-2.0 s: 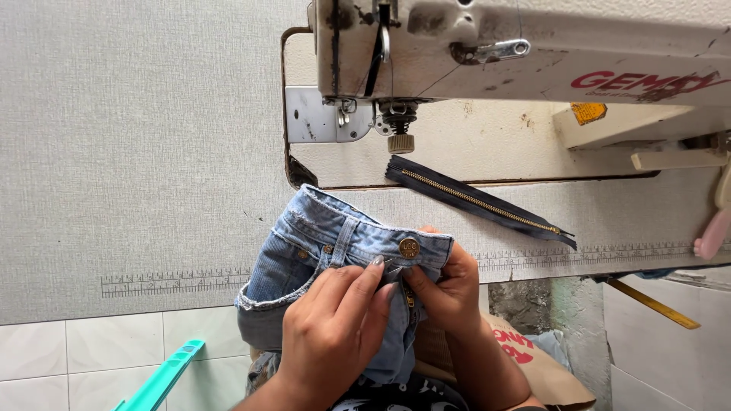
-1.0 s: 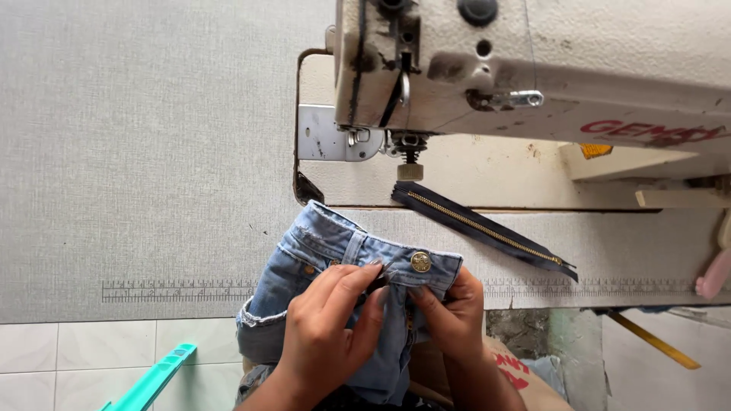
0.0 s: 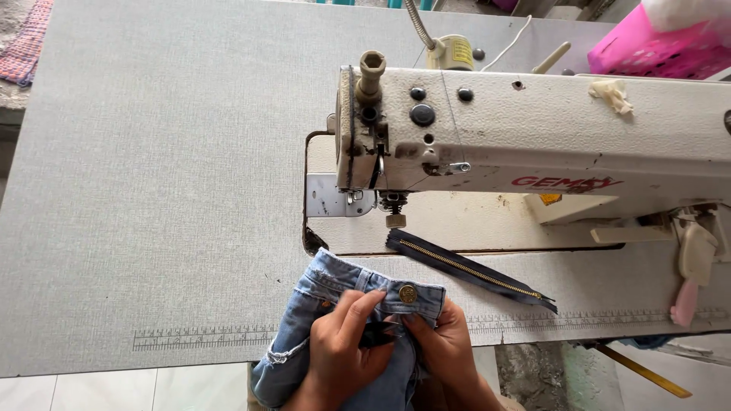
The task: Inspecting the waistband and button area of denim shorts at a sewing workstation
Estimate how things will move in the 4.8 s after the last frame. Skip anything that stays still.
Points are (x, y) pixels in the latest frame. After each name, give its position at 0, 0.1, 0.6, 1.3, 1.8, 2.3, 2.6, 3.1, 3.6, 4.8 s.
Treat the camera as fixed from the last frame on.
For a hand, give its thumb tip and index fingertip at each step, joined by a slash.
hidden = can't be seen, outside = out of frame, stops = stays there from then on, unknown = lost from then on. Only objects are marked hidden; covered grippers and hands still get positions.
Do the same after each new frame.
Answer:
light blue denim shorts: (348, 325) (348, 326) (349, 323) (345, 326) (348, 328) (346, 326) (344, 330) (341, 334) (356, 330) (347, 359)
black thread snips: (378, 332) (379, 332) (386, 326) (383, 327) (386, 330) (385, 331) (384, 337) (382, 340) (381, 342) (381, 379)
left hand: (391, 325)/(383, 293) (391, 329)/(384, 293) (393, 322)/(388, 292) (389, 329)/(384, 294) (391, 329)/(387, 295) (390, 330)/(386, 297) (387, 336)/(387, 303) (386, 340)/(384, 306) (391, 339)/(384, 305) (380, 380)/(391, 336)
right hand: (406, 313)/(400, 303) (405, 313)/(403, 300) (410, 310)/(403, 304) (403, 313)/(400, 305) (408, 316)/(401, 308) (404, 317)/(401, 311) (402, 323)/(404, 329) (399, 325)/(402, 335) (403, 326)/(406, 302) (402, 334)/(410, 334)

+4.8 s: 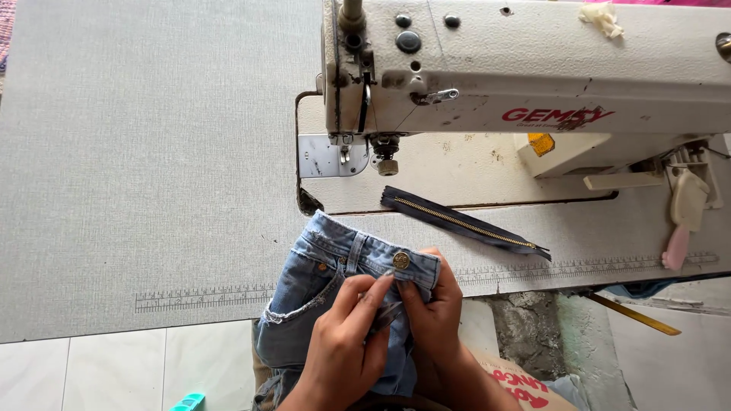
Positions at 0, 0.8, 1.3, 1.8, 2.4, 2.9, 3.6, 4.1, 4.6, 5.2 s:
light blue denim shorts: (348, 301) (350, 304) (410, 337) (385, 326) (383, 320) (379, 319) (385, 317) (387, 317) (377, 320) (383, 319)
black thread snips: (382, 316) (334, 293) (369, 293) (338, 247) (356, 307) (362, 303) (367, 298) (373, 290) (336, 302) (363, 302)
left hand: (381, 318)/(390, 276) (342, 275)/(345, 295) (388, 288)/(378, 315) (347, 253)/(337, 225) (367, 308)/(356, 288) (367, 307)/(355, 290) (374, 302)/(361, 288) (379, 298)/(365, 287) (359, 288)/(349, 282) (368, 305)/(356, 288)
right hand: (400, 278)/(408, 277) (401, 291)/(398, 245) (446, 329)/(470, 338) (395, 282)/(394, 290) (394, 288)/(390, 289) (393, 291)/(386, 285) (397, 295)/(388, 291) (397, 296)/(389, 292) (393, 296)/(382, 287) (393, 293)/(388, 297)

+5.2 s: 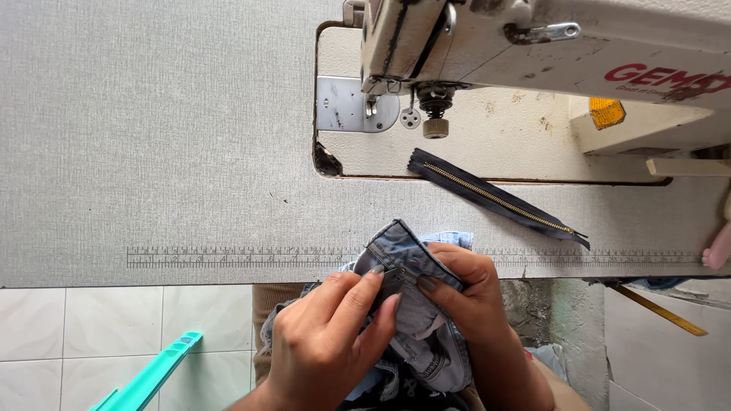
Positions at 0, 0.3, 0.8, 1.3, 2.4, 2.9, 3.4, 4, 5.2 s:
light blue denim shorts: (405, 311) (406, 311) (402, 310) (402, 307) (390, 320) (389, 324) (393, 321) (393, 322) (382, 322)
black thread snips: (386, 291) (385, 289) (373, 286) (380, 292) (369, 282) (362, 294) (370, 305) (364, 301) (361, 300)
left hand: (392, 295)/(379, 275) (390, 296)/(377, 275) (386, 291)/(384, 276) (393, 292)/(379, 275) (366, 286)/(367, 261) (371, 286)/(364, 268) (377, 311)/(365, 277) (376, 296)/(365, 273) (381, 283)/(375, 270)
right hand: (418, 280)/(410, 283) (417, 280)/(410, 280) (423, 275)/(411, 270) (420, 274)/(408, 268) (407, 282)/(404, 288) (407, 279)/(410, 292) (403, 273)/(405, 289) (404, 280)/(396, 282) (404, 276)/(392, 271)

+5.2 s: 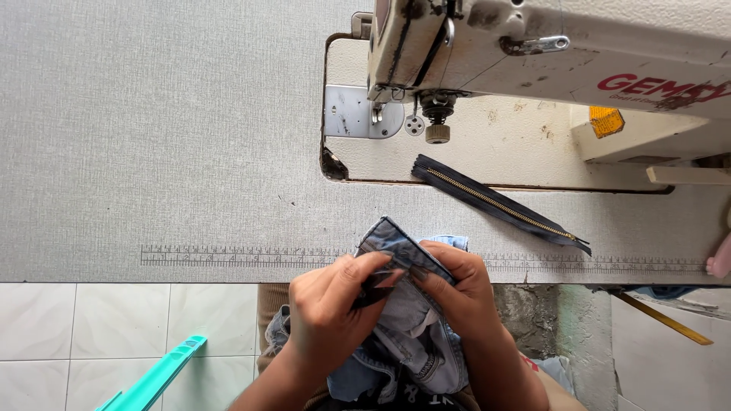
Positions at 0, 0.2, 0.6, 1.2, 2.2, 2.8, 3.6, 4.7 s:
black thread snips: (372, 290) (364, 286) (323, 279) (367, 284) (372, 316) (370, 298) (375, 286) (373, 298)
left hand: (392, 274)/(386, 261) (372, 270)/(374, 265) (359, 286)/(330, 249) (354, 280)/(365, 264) (394, 316)/(392, 288) (381, 297)/(368, 276) (386, 287)/(372, 270) (385, 302)/(372, 284)
right hand: (413, 270)/(401, 266) (413, 272)/(404, 276) (411, 266)/(411, 279) (401, 275)/(392, 276) (401, 265)/(406, 286) (404, 264)/(403, 281) (405, 261)/(410, 280) (404, 267)/(403, 282)

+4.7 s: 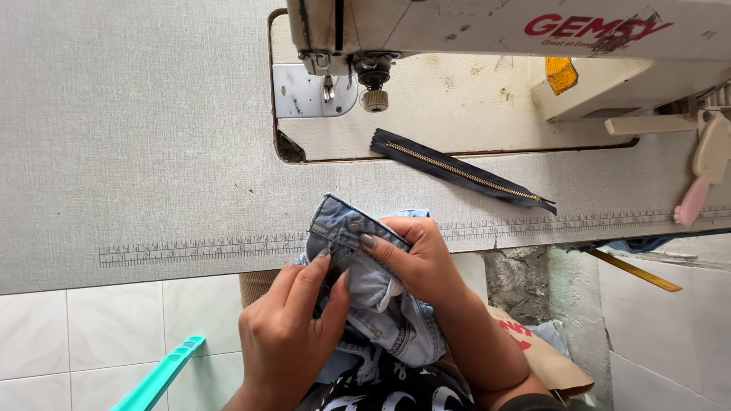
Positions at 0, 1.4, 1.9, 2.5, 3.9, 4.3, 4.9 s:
black thread snips: (331, 274) (343, 249) (325, 264) (298, 228) (329, 263) (332, 255) (332, 263)
left hand: (344, 277)/(329, 260) (348, 253)/(338, 246) (343, 252)/(334, 238) (315, 232)/(303, 218) (339, 260)/(324, 237) (343, 250)/(332, 232) (341, 260)/(329, 246)
right hand: (363, 240)/(365, 256) (367, 241)/(381, 259) (365, 235)/(366, 252) (365, 236)/(373, 255) (364, 240)/(360, 251) (368, 238)/(359, 240) (366, 237)/(355, 241)

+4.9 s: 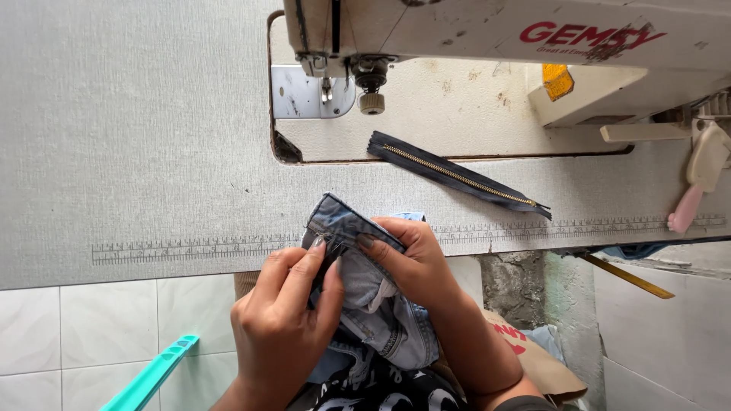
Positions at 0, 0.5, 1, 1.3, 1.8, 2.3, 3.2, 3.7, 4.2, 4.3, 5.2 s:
light blue denim shorts: (361, 288) (358, 284) (360, 286) (357, 290) (354, 292) (345, 303) (342, 305) (342, 302) stops
black thread snips: (326, 265) (323, 257) (327, 253) (324, 255) (331, 241) (278, 267) (244, 253) (310, 274) (314, 271) (314, 270) (312, 262)
left hand: (335, 263)/(322, 248) (329, 259)/(316, 242) (334, 252)/(324, 241) (334, 247)/(326, 239) (333, 245)/(323, 240) (310, 259)/(297, 239) (263, 258)/(240, 219) (311, 282)/(300, 265) (314, 282)/(303, 262) (311, 281)/(302, 261) (315, 273)/(307, 252)
right hand: (361, 240)/(350, 243) (359, 240)/(351, 240) (363, 241)/(354, 237) (364, 239)/(362, 249) (361, 242)/(361, 252) (347, 253)/(340, 264) (348, 251)/(341, 256) (348, 253)/(344, 260) (347, 253)/(343, 260) (348, 253)/(343, 259) (352, 254)/(343, 252)

